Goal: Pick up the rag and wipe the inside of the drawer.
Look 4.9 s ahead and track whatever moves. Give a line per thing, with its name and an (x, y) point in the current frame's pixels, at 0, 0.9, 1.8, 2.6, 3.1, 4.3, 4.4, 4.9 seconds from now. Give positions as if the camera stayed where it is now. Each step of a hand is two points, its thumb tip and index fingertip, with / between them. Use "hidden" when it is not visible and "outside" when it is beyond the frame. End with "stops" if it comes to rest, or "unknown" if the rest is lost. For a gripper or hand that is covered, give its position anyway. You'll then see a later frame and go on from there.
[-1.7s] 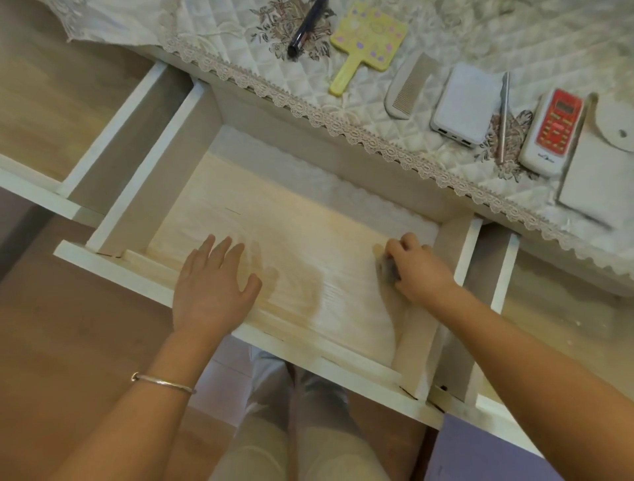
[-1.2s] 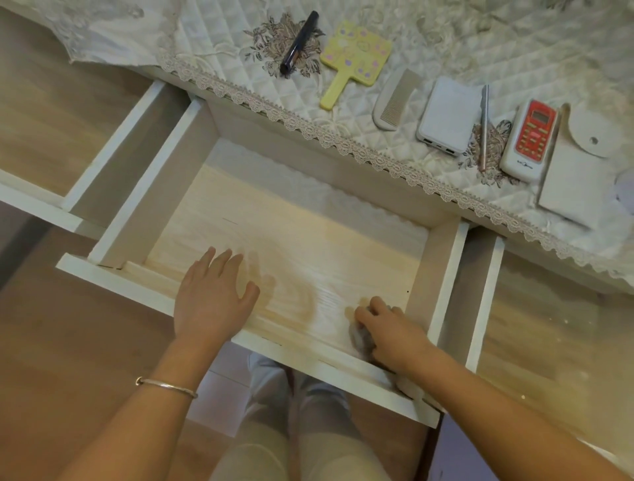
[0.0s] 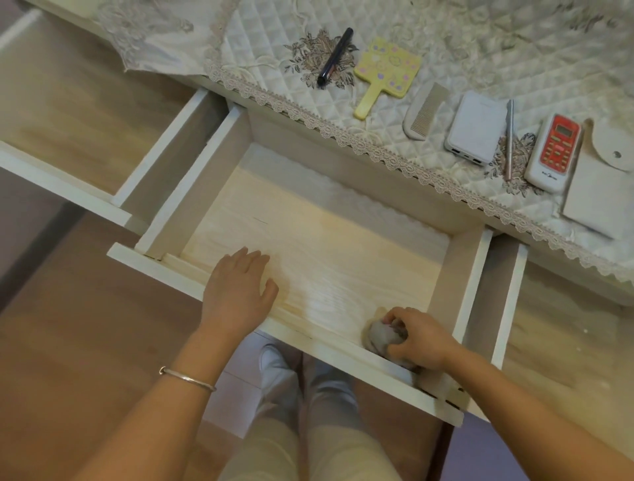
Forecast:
gray cleaning rag: (384, 338) (236, 272) (206, 239) (225, 193) (254, 157) (408, 222) (402, 219) (433, 235)
left hand: (271, 276)/(261, 260) (177, 249)/(148, 229) (178, 203)/(165, 188) (181, 205)/(169, 191) (191, 208)/(166, 195) (237, 231)/(216, 192) (238, 232)/(217, 190) (283, 267)/(274, 233)
right hand: (387, 347)/(382, 321) (238, 279)/(226, 257) (186, 247)/(188, 228) (221, 183)/(234, 176) (250, 151)/(264, 154) (413, 217)/(422, 220) (405, 212)/(413, 217) (437, 228)/(451, 234)

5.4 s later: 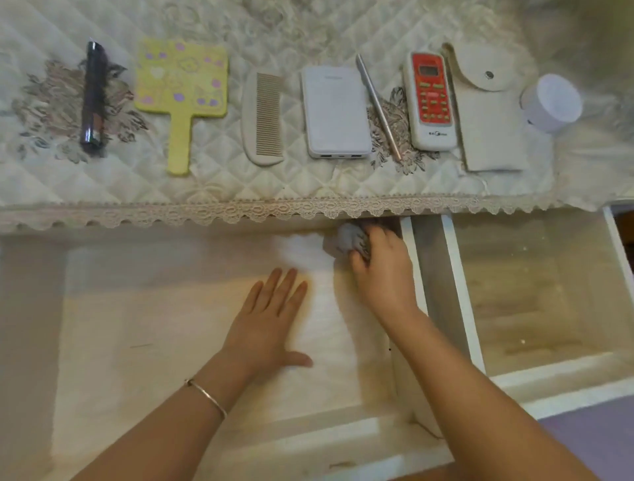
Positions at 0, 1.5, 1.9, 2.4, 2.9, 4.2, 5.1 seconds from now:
gray cleaning rag: (353, 241) (238, 456) (269, 425) (613, 446) outside (446, 253) (435, 234)
left hand: (312, 361)/(291, 294) (136, 446)/(141, 390) outside/(137, 393) outside/(403, 386) (589, 400)/(523, 319) (505, 338)/(471, 308) (514, 346)/(466, 309)
right hand: (360, 251)/(362, 228) (243, 464)/(241, 426) (266, 439)/(272, 400) (600, 460)/(616, 416) outside (459, 277)/(447, 258) (441, 238)/(429, 212)

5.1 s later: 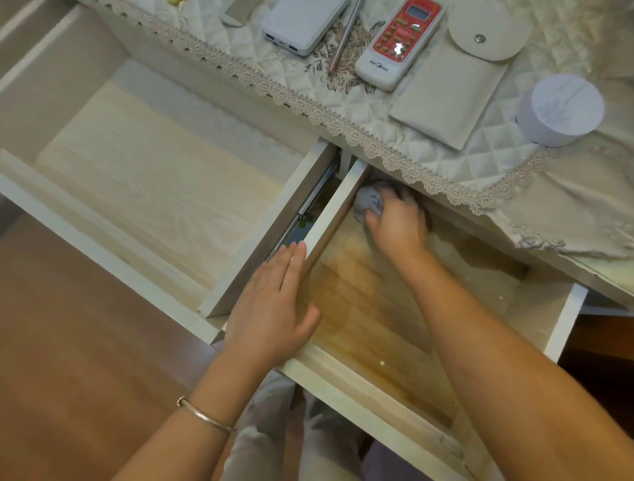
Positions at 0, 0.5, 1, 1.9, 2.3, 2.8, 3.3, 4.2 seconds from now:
gray cleaning rag: (369, 202) (388, 213) (376, 353) (372, 279) (350, 314) (447, 257) (385, 237) (471, 274)
left hand: (319, 298)/(301, 234) (314, 295)/(300, 237) (305, 290)/(300, 236) (328, 280)/(322, 221) (335, 279)/(325, 216) (335, 280)/(325, 217) (334, 280)/(319, 221) (330, 286)/(319, 223)
right hand: (370, 208)/(379, 181) (389, 218)/(396, 196) (374, 367)/(362, 332) (373, 284)/(372, 254) (343, 329)/(338, 294) (446, 259)/(457, 239) (385, 246)/(392, 221) (475, 284)/(495, 268)

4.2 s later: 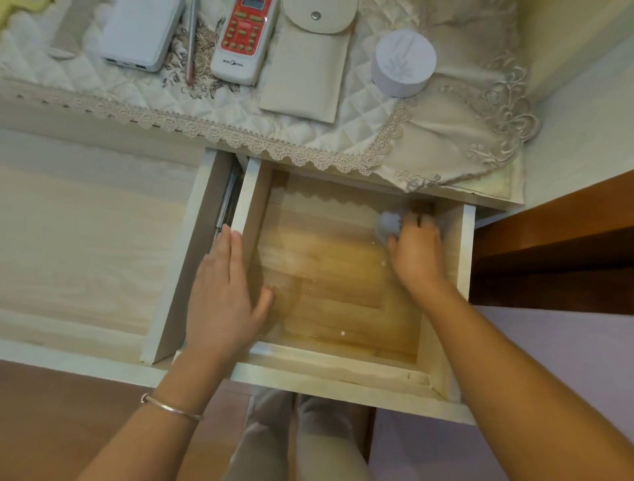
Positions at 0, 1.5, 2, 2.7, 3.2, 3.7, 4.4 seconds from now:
gray cleaning rag: (390, 226) (313, 326) (393, 353) (384, 354) (263, 307) (276, 226) (276, 233)
left hand: (267, 284)/(235, 231) (246, 317)/(233, 249) (243, 322)/(230, 259) (237, 297)/(234, 252) (245, 278)/(235, 229) (250, 279)/(238, 228) (262, 214)/(240, 178)
right hand: (395, 234)/(408, 214) (311, 321)/(315, 299) (395, 355)/(385, 336) (389, 354)/(381, 337) (252, 290)/(253, 277) (273, 217)/(285, 205) (272, 227)/(278, 213)

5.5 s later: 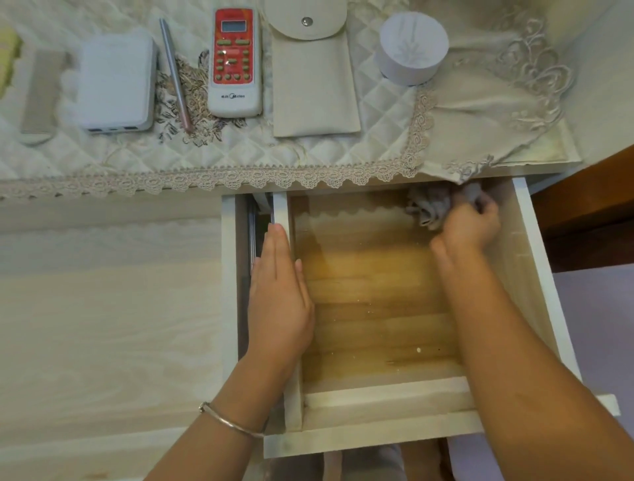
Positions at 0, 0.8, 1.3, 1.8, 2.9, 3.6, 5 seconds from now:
gray cleaning rag: (440, 202) (471, 251) (467, 219) (457, 219) (462, 233) (517, 384) hidden
left hand: (298, 256)/(277, 217) (347, 299)/(322, 266) (394, 355)/(364, 340) (391, 351)/(358, 324) (397, 346)/(359, 306) (380, 380)/(331, 340) unknown
right hand: (453, 198)/(468, 187) (470, 246)/(459, 225) (479, 213)/(463, 214) (471, 215)/(448, 205) (478, 225)/(449, 216) (518, 364)/(486, 354) unknown

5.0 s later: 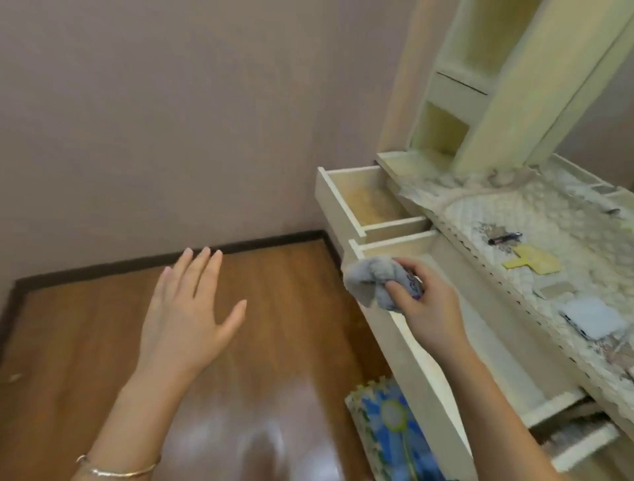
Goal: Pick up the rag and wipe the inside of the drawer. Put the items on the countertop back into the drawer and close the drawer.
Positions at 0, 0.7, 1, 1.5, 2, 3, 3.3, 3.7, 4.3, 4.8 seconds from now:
gray cleaning rag: (379, 283) outside outside outside outside outside hidden hidden hidden hidden
left hand: (243, 301)/(214, 260) outside outside outside outside outside outside (152, 130)/(165, 109) (337, 130)/(359, 116) (446, 178)/(458, 174)
right hand: (387, 279)/(386, 257) outside outside outside outside outside (35, 146)/(61, 117) (204, 146)/(234, 121) (374, 178)/(409, 171) (477, 227)/(510, 227)

